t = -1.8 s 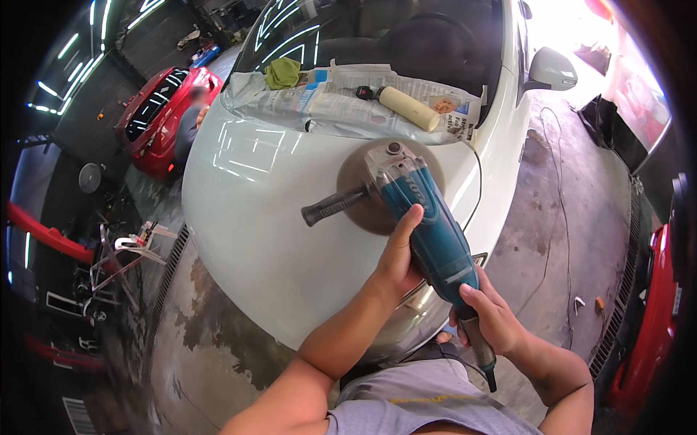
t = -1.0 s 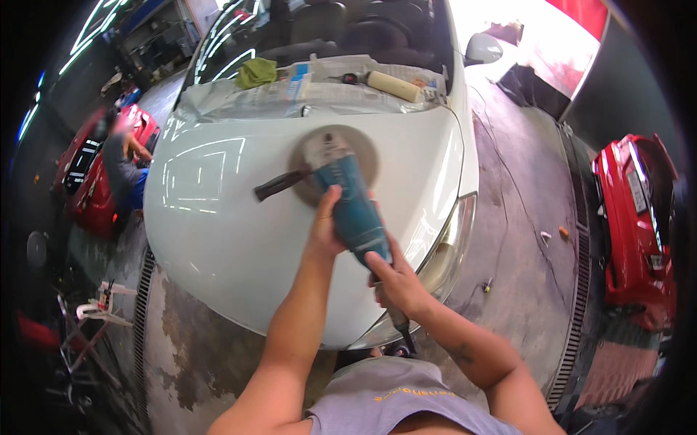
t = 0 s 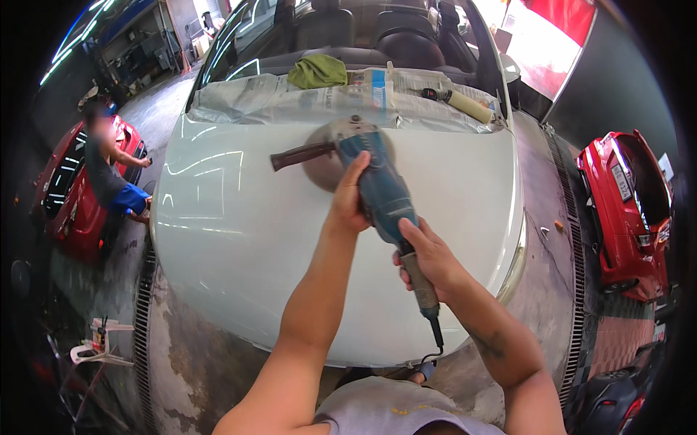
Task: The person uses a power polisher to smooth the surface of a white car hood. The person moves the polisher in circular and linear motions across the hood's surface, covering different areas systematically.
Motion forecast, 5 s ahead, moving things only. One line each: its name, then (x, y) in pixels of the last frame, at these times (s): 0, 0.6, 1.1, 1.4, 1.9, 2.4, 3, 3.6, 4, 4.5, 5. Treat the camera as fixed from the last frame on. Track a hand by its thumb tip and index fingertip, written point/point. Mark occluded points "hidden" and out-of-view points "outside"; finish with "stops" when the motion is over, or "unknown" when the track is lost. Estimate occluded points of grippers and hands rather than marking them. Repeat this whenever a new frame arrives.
teal power polisher: (372, 174) (372, 175) (482, 194) (413, 200) (338, 186) (471, 199) (394, 191) (353, 222) (502, 266) (448, 237) (355, 219)
left hand: (361, 152)/(384, 162) (359, 158)/(388, 170) (487, 184)/(490, 196) (406, 189)/(430, 197) (316, 173)/(356, 177) (477, 187)/(481, 197) (385, 165)/(405, 184) (343, 212)/(374, 220) (516, 277)/(511, 274) (456, 241)/(462, 242) (355, 213)/(376, 214)
right hand: (403, 219)/(398, 220) (397, 231)/(400, 223) (497, 253)/(485, 258) (439, 263)/(435, 249) (362, 237)/(372, 224) (473, 266)/(471, 266) (390, 273)/(401, 246) (373, 315)/(387, 274) (471, 351)/(480, 343) (446, 326)/(460, 301) (398, 303)/(411, 264)

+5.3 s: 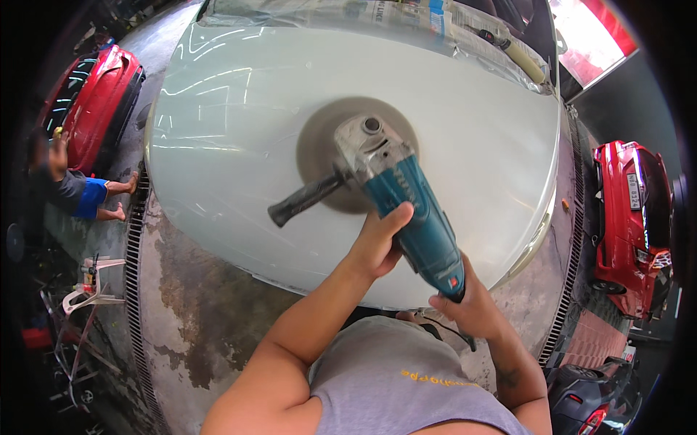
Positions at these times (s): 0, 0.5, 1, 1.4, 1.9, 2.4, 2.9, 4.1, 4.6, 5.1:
teal power polisher: (396, 190) (412, 249) (495, 261) (373, 253) (476, 291) (425, 308) (342, 312) (340, 315) (395, 328) (288, 306)
left hand: (406, 202)/(422, 195) (434, 276)/(438, 254) (452, 299)/(466, 264) (300, 277)/(289, 270) (415, 314)/(407, 304) (387, 328)/(372, 317) (313, 327)/(301, 311) (315, 334)/(305, 321) (362, 345)/(355, 333) (271, 322)/(264, 319)
right hand: (432, 300)/(449, 250) (439, 341)/(459, 292) (462, 349)/(471, 334) (423, 338)/(436, 287) (475, 352)/(491, 323) (445, 359)/(459, 328) (394, 356)/(404, 322) (391, 348)/(396, 320) (414, 359)/(427, 334) (353, 341)/(355, 321)

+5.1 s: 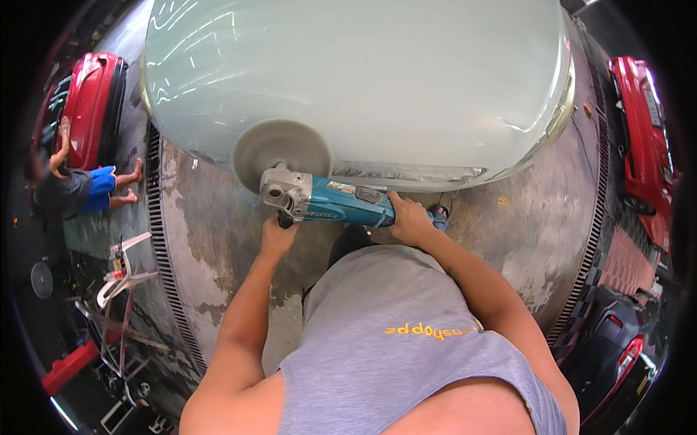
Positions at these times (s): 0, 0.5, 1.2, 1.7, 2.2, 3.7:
teal power polisher: (316, 197) (413, 201) (485, 161) (284, 172) (368, 180) (374, 188)
left hand: (299, 221)/(292, 221) (368, 209)/(360, 195) (400, 206)/(400, 163) (237, 227)/(241, 188) (301, 225)/(297, 179) (299, 229)/(303, 176)
right hand: (393, 225)/(392, 201) (416, 255)/(437, 216) (463, 169)/(465, 157) (257, 186)/(283, 169) (375, 185)/(379, 173) (385, 192)/(375, 176)

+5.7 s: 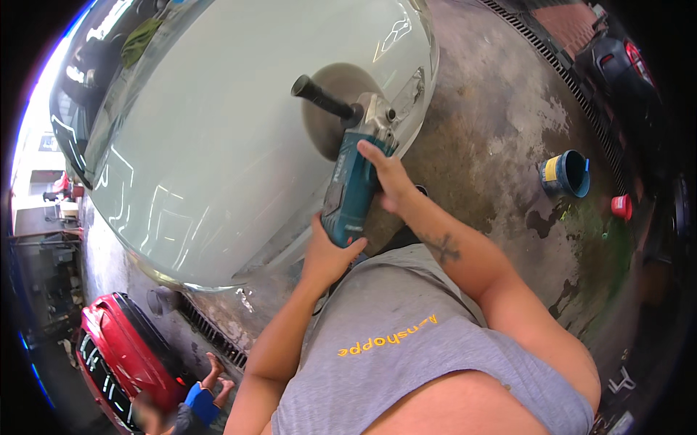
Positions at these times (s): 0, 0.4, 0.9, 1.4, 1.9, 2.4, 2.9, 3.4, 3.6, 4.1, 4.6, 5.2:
teal power polisher: (360, 153) (305, 190) (407, 71) (384, 101) (341, 127) (399, 33) (392, 59) (341, 144) (378, 112) (405, 71) (330, 118) (401, 39)
left hand: (367, 237)/(319, 211) (327, 278)/(286, 255) (421, 148)/(376, 131) (401, 191)/(346, 171) (367, 225)/(318, 205) (429, 107)/(389, 100) (418, 141)/(377, 131) (365, 239)/(313, 220) (393, 204)/(343, 187) (422, 158)/(375, 138) (372, 221)/(313, 208) (432, 112)/(383, 106)
right hand: (360, 140)/(354, 145) (291, 193)/(298, 181) (411, 59)/(406, 61) (381, 90)/(383, 87) (328, 127)/(359, 105) (391, 25)/(405, 29) (383, 51)/(397, 51) (326, 146)/(356, 119) (367, 105)/(389, 93) (403, 65)/(408, 62) (316, 120)/(341, 100) (399, 31)/(398, 34)

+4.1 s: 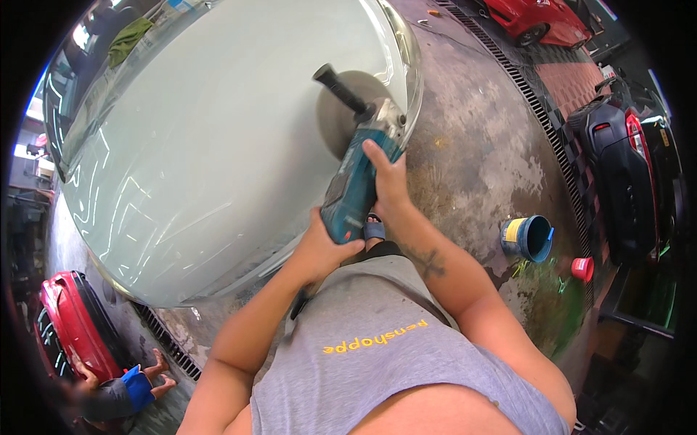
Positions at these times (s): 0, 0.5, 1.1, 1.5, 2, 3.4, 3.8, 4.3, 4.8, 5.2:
teal power polisher: (367, 148) (279, 191) (370, 115) (289, 206) (344, 178) (328, 212) (323, 200) (394, 144) (408, 133) (387, 123)
left hand: (360, 244)/(322, 209) (303, 294)/(255, 265) (377, 209)/(335, 182) (297, 305)/(259, 269) (340, 271)/(307, 234) (313, 290)/(282, 253) (296, 284)/(266, 244) (351, 224)/(319, 185) (383, 201)/(347, 173) (359, 204)/(331, 183)
right hand: (365, 144)/(374, 135) (260, 201)/(293, 172) (370, 104)/(372, 103) (272, 211)/(294, 187) (344, 174)/(351, 160) (325, 218)/(323, 205) (324, 207)/(321, 193) (400, 146)/(385, 140) (412, 126)/(394, 127) (392, 118)/(375, 118)

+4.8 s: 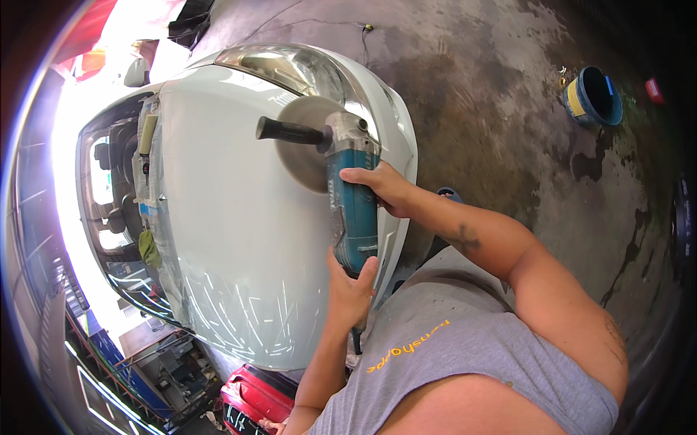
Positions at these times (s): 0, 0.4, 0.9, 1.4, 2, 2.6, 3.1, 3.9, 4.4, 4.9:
teal power polisher: (351, 171) (323, 190) (335, 299) (341, 299) (349, 274) (343, 333) (342, 222) (318, 300) (339, 182) (341, 250)
left hand: (372, 259)/(337, 245) (352, 276)/(328, 267) (358, 354)/(324, 337) (360, 350)/(325, 331) (377, 334)/(342, 314) (363, 373)/(336, 357) (386, 291)/(350, 261) (372, 348)/(343, 327) (421, 258)/(376, 233) (339, 295)/(322, 289)
right hand: (339, 175)/(338, 174) (311, 201)/(313, 192) (328, 325)/(328, 302) (334, 318)/(333, 300) (348, 288)/(346, 274) (339, 355)/(343, 338) (340, 207)/(345, 204) (331, 338)/(333, 310) (371, 219)/(370, 200) (387, 276)/(372, 237)

